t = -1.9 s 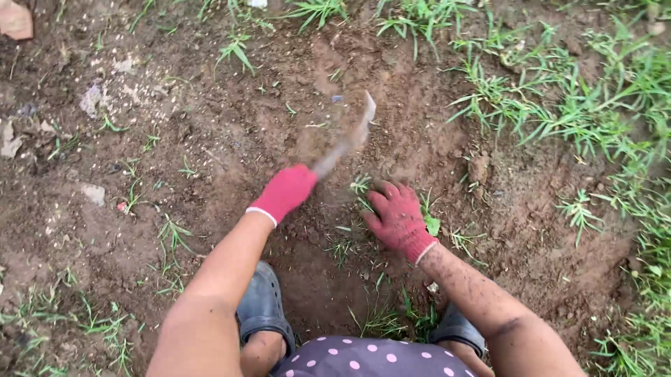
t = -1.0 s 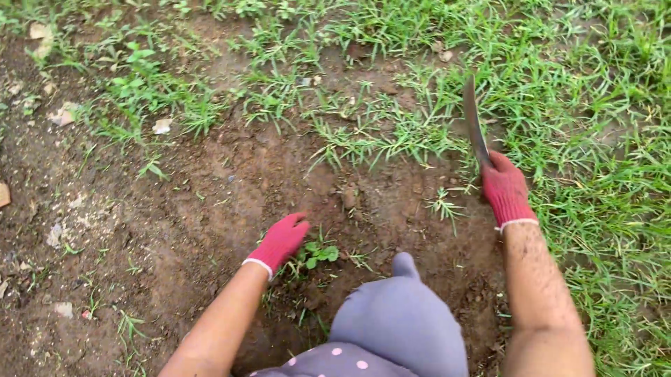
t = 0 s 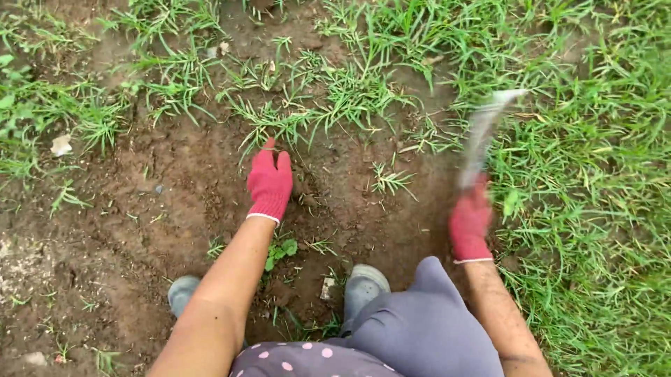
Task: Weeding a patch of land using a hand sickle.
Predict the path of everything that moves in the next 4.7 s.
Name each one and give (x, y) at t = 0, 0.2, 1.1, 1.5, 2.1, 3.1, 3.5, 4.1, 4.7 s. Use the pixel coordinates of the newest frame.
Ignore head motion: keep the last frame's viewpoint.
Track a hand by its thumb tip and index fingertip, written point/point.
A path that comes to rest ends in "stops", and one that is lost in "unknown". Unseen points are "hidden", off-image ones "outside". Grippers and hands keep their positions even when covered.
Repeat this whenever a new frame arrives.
curved metal hand sickle: (476, 149) (468, 161) (479, 158) (456, 152) (458, 156) (432, 143) (452, 133) (406, 148) (426, 125)
left hand: (284, 153)/(273, 141) (291, 145)/(272, 128) (291, 152)/(270, 138) (292, 155)/(270, 141) (289, 156)/(271, 144) (281, 167)/(266, 155) (282, 172)/(265, 159) stops
right hand: (464, 190)/(472, 175) (457, 197)/(463, 182) (463, 202)/(471, 186) (456, 191)/(466, 174) (456, 201)/(461, 177) (445, 185)/(448, 163) (450, 174)/(457, 152) (410, 181)/(411, 159) (415, 178)/(422, 151)

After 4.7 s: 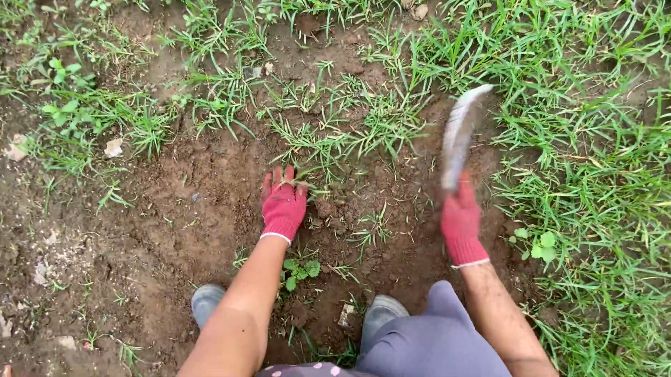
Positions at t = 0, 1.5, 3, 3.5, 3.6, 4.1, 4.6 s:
curved metal hand sickle: (455, 147) (400, 180) (423, 167) (460, 149) (488, 139) (356, 204) (399, 175)
left hand: (304, 183)/(290, 170) (307, 184)/(292, 173) (314, 184)/(302, 177) (317, 186)/(305, 176) (316, 187)/(303, 176) (312, 194)/(300, 181) (316, 190)/(303, 177)
right hand: (439, 199)/(448, 172) (424, 221)/(421, 195) (428, 203)/(432, 181) (457, 194)/(471, 169) (455, 187)/(471, 160) (392, 223)/(369, 201) (436, 205)/(435, 188)

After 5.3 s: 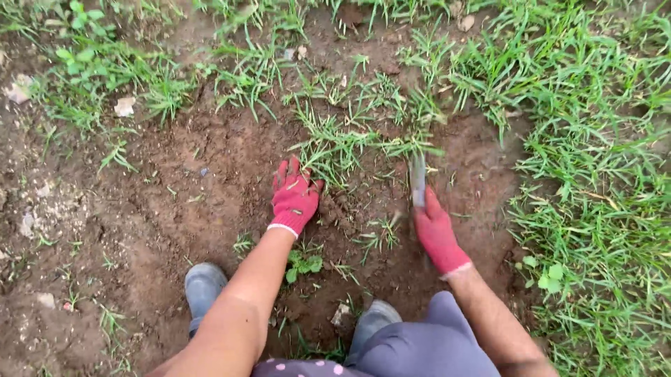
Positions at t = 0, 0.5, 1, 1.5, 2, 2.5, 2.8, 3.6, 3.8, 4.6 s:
curved metal hand sickle: (418, 180) (421, 171) (401, 164) (376, 159) (333, 117) (389, 160) (399, 166) (395, 139) (385, 128) (371, 182)
left hand: (319, 182)/(308, 168) (316, 178)/(303, 168) (382, 200)/(384, 192) (355, 188)/(357, 169) (345, 164)/(354, 154) (361, 193)/(365, 178) (365, 192)/(371, 175) (373, 184)/(377, 162) (373, 172)/(378, 158) (341, 218)/(349, 198)
right hand: (426, 188)/(419, 195) (426, 212)/(431, 187) (387, 215)/(391, 198) (454, 186)/(487, 162) (456, 183)/(488, 157) (457, 183)/(491, 161) (464, 182)/(497, 160) (464, 192)/(500, 166) (467, 190)/(503, 165) (423, 190)/(428, 176)

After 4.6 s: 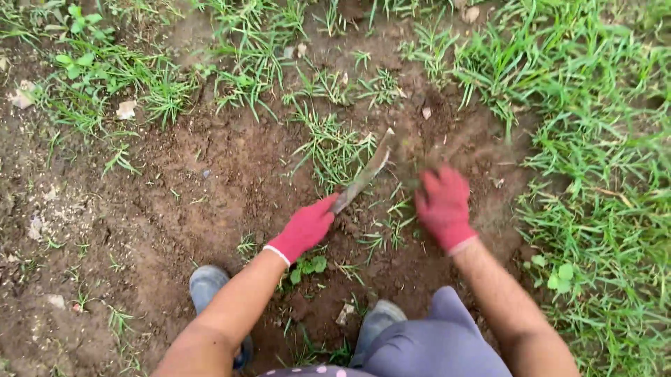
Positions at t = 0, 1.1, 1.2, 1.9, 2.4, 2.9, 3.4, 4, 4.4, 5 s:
curved metal hand sickle: (363, 178) (403, 162) (410, 203) (211, 101) (266, 96) (285, 119) (244, 86) (275, 106) (274, 104) (295, 111)
left hand: (333, 215)/(340, 195) (364, 207)/(374, 188) (367, 218)/(382, 203) (174, 127)/(182, 117) (254, 137)/(257, 124) (262, 139)/(265, 132) (231, 137)/(232, 116) (254, 135)/(260, 121) (255, 131)/(262, 116) (266, 130)/(268, 120)
right hand: (415, 186)/(419, 173) (465, 191)/(490, 176) (464, 190)/(490, 174) (459, 211)/(482, 194) (365, 125)/(385, 94) (347, 111)/(369, 85) (358, 122)/(379, 98) (361, 117)/(382, 94) (369, 114)/(391, 89) (378, 106)/(405, 83)

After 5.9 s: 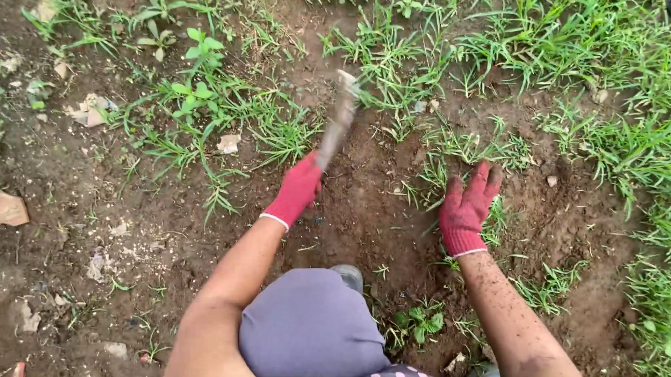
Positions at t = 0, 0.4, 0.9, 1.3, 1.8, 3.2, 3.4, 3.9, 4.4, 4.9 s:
curved metal hand sickle: (335, 130) (315, 112) (375, 190) (395, 188) (364, 135) (367, 71) (407, 170) (406, 148) (393, 110) (428, 129)
left hand: (324, 161)/(322, 151) (328, 169)/(329, 152) (350, 205)/(359, 189) (368, 192)/(375, 183) (341, 177)/(348, 167) (348, 130)/(349, 107) (362, 183)/(376, 171) (370, 155)/(372, 158) (371, 150)/(376, 145) (398, 154)/(400, 138)
right hand: (454, 170)/(482, 154) (455, 173)/(485, 156) (462, 170)/(491, 155) (465, 167)/(496, 153) (482, 169)/(513, 159) (429, 191)/(438, 184) (429, 191)/(438, 183) (432, 197)/(440, 191) (458, 194)/(476, 190) (452, 198)/(488, 189)

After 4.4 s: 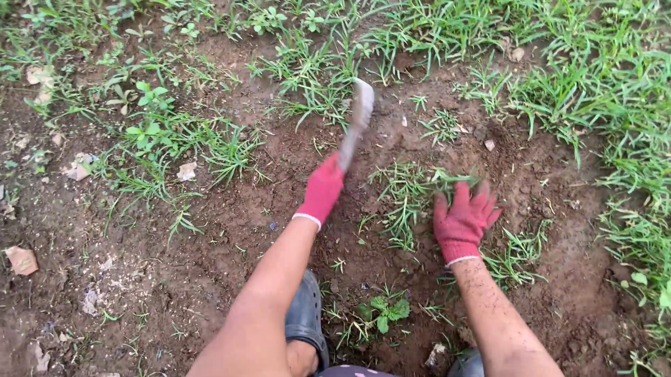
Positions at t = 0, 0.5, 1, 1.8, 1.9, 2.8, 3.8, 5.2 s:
curved metal hand sickle: (354, 130) (396, 137) (401, 159) (424, 161) (360, 110) (405, 133) (429, 132) (485, 160)
left hand: (343, 170)/(349, 164) (373, 167)/(374, 152) (369, 177)/(370, 163) (388, 191)/(391, 176) (368, 170)/(363, 154) (390, 163)/(390, 149) (410, 162)/(410, 148) (442, 177)/(454, 162)
right hand: (436, 191)/(454, 183) (432, 196)/(466, 180) (431, 198)/(465, 181) (431, 206)/(463, 193) (430, 205)/(464, 191) (426, 209)/(462, 194) (423, 213)/(460, 198) (423, 213)/(458, 197)

